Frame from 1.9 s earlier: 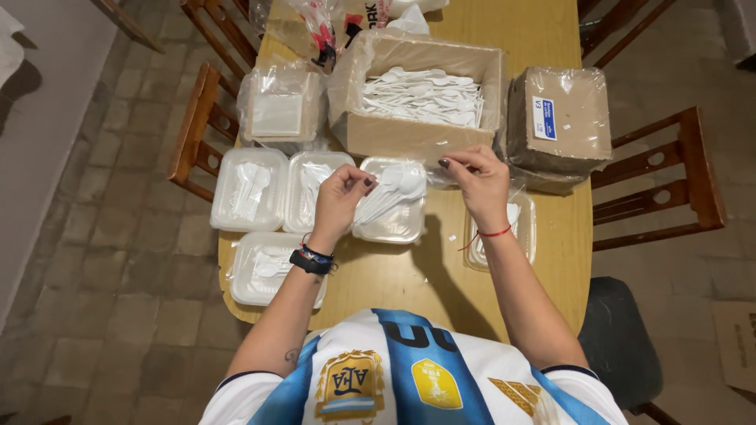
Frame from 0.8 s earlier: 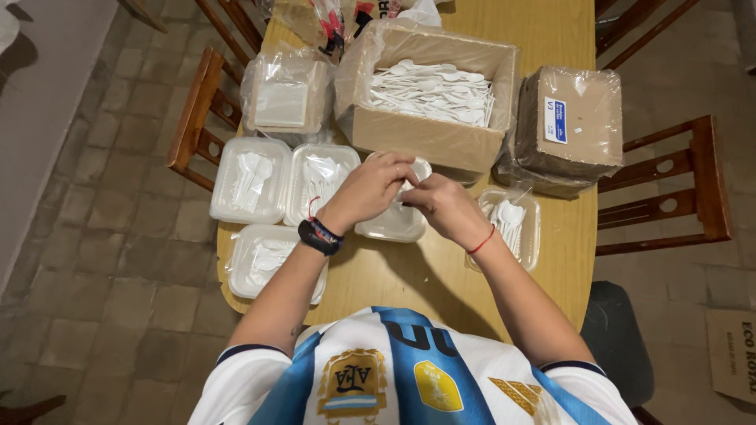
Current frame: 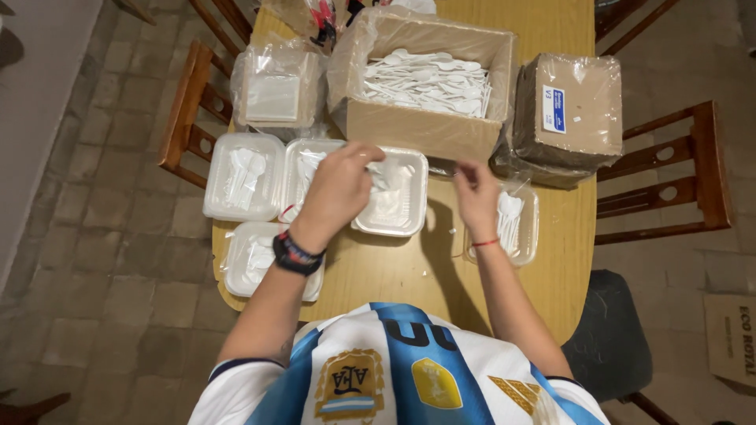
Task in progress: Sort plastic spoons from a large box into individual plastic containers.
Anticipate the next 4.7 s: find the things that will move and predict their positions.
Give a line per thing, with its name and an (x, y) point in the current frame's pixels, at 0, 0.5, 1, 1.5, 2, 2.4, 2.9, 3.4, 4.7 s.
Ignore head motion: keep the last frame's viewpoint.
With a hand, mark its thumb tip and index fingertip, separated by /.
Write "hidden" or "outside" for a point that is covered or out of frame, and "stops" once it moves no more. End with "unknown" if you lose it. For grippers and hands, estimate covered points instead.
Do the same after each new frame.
clear plastic bag of white spoons: (376, 179) (345, 193) (392, 210) (397, 215) (374, 233) (361, 239) (355, 224) (318, 210) (360, 217)
stack of empty plastic containers: (391, 192) (399, 193) (582, 209) (576, 230) (586, 235) stops
large open cardboard box of spoons: (426, 87) (426, 87) (426, 87) (426, 87) (426, 87) (424, 80) (445, 107) (458, 152) (433, 214)
left hand: (359, 171)/(380, 157) (325, 190)/(345, 170) (371, 197)/(392, 182) (377, 203)/(401, 188) (357, 226)/(378, 209) (343, 234)/(365, 217) (337, 219)/(357, 200) (295, 205)/(314, 181) (339, 212)/(362, 189)
right hand: (457, 173)/(459, 163) (420, 207)/(428, 191) (600, 231)/(606, 212) (588, 237)/(606, 226) (507, 111)/(495, 106) (502, 104)/(502, 104) (475, 130)/(473, 131) (420, 189)/(421, 184) (381, 287)/(378, 282)

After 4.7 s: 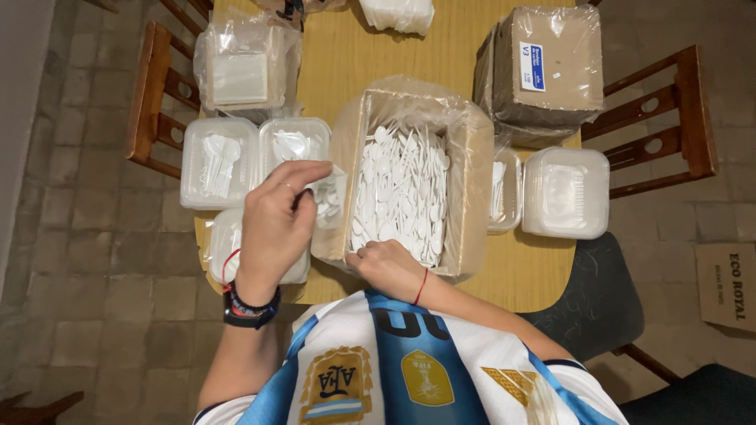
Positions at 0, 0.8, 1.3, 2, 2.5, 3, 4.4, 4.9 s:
clear plastic bag of white spoons: (327, 197) (417, 142) (403, 155) (411, 167) (408, 167) (408, 162) (387, 149) (392, 152)
white plastic spoon: hidden hidden hidden (417, 148) (404, 157) hidden hidden hidden
left hand: (305, 194)/(326, 168) (399, 140)/(423, 115) (384, 153)/(408, 132) (393, 165)/(418, 143) (394, 164)/(418, 142) (399, 164)/(420, 140) (372, 154)/(392, 119) (372, 163)/(397, 121)
right hand: (364, 269)/(360, 263) (408, 242)/(402, 238) (405, 232)/(398, 226) (432, 152)/(431, 147) (414, 164)/(414, 157) (414, 171)/(407, 165) (393, 202)/(394, 197) (384, 157)/(390, 154)

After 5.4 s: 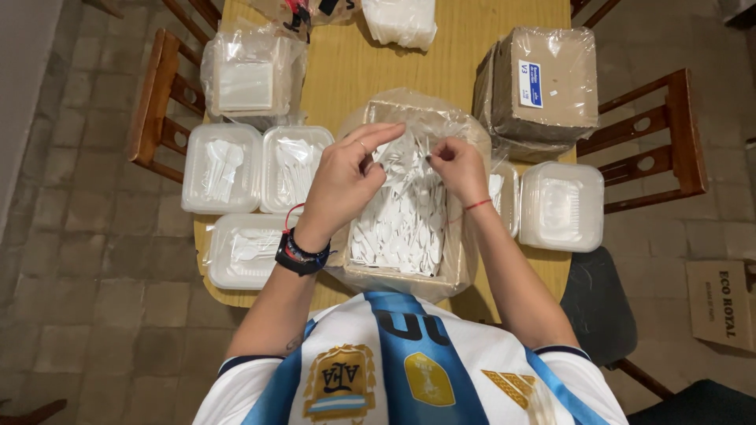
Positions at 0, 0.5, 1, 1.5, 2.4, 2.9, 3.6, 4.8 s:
clear plastic bag of white spoons: (399, 159) (406, 174) (406, 175) (408, 169) (385, 152) (382, 152) (395, 172) (400, 167)
white plastic spoon: (423, 163) (446, 167) hidden hidden hidden hidden hidden hidden
left hand: (374, 169)/(402, 129) (385, 183)/(416, 149) (387, 183)/(418, 147) (391, 179)/(415, 146) (366, 166)/(389, 126) (359, 164)/(384, 123) (370, 172)/(404, 143) (376, 173)/(409, 138)
right hand: (430, 158)/(433, 159) (485, 154)/(485, 155) (416, 171)/(416, 167) (425, 187)/(409, 168) (444, 148)/(438, 145) (378, 213)/(380, 212) (448, 160)/(455, 153) (405, 165)/(403, 160)

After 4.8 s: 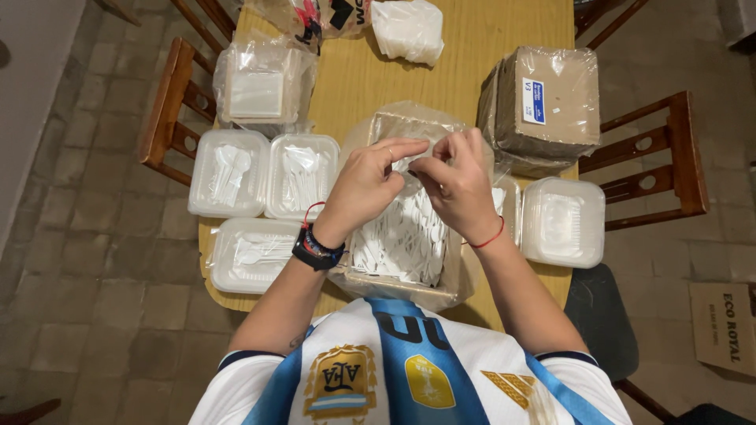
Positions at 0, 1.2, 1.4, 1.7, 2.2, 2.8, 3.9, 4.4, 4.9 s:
clear plastic bag of white spoons: (413, 172) (425, 166) (420, 168) (413, 179) (402, 173) (395, 161) (354, 160) (354, 156) (358, 155)
white plastic spoon: hidden hidden hidden hidden hidden hidden hidden (409, 178) (457, 222)
left hand: (390, 177)/(423, 144) (395, 168)/(397, 163) (388, 159)/(393, 158) (389, 157)/(390, 155) (361, 137)/(355, 126) (355, 151)/(391, 135) (328, 157)/(349, 142) (326, 150)/(354, 135) (331, 152)/(357, 135)
right hand: (418, 170)/(417, 165) (465, 155)/(462, 153) (467, 172)/(471, 163) (457, 187)/(456, 173) (459, 180)/(454, 169) (440, 187)/(439, 176) (376, 177)/(368, 144) (427, 193)/(420, 189) (478, 236)/(477, 230)

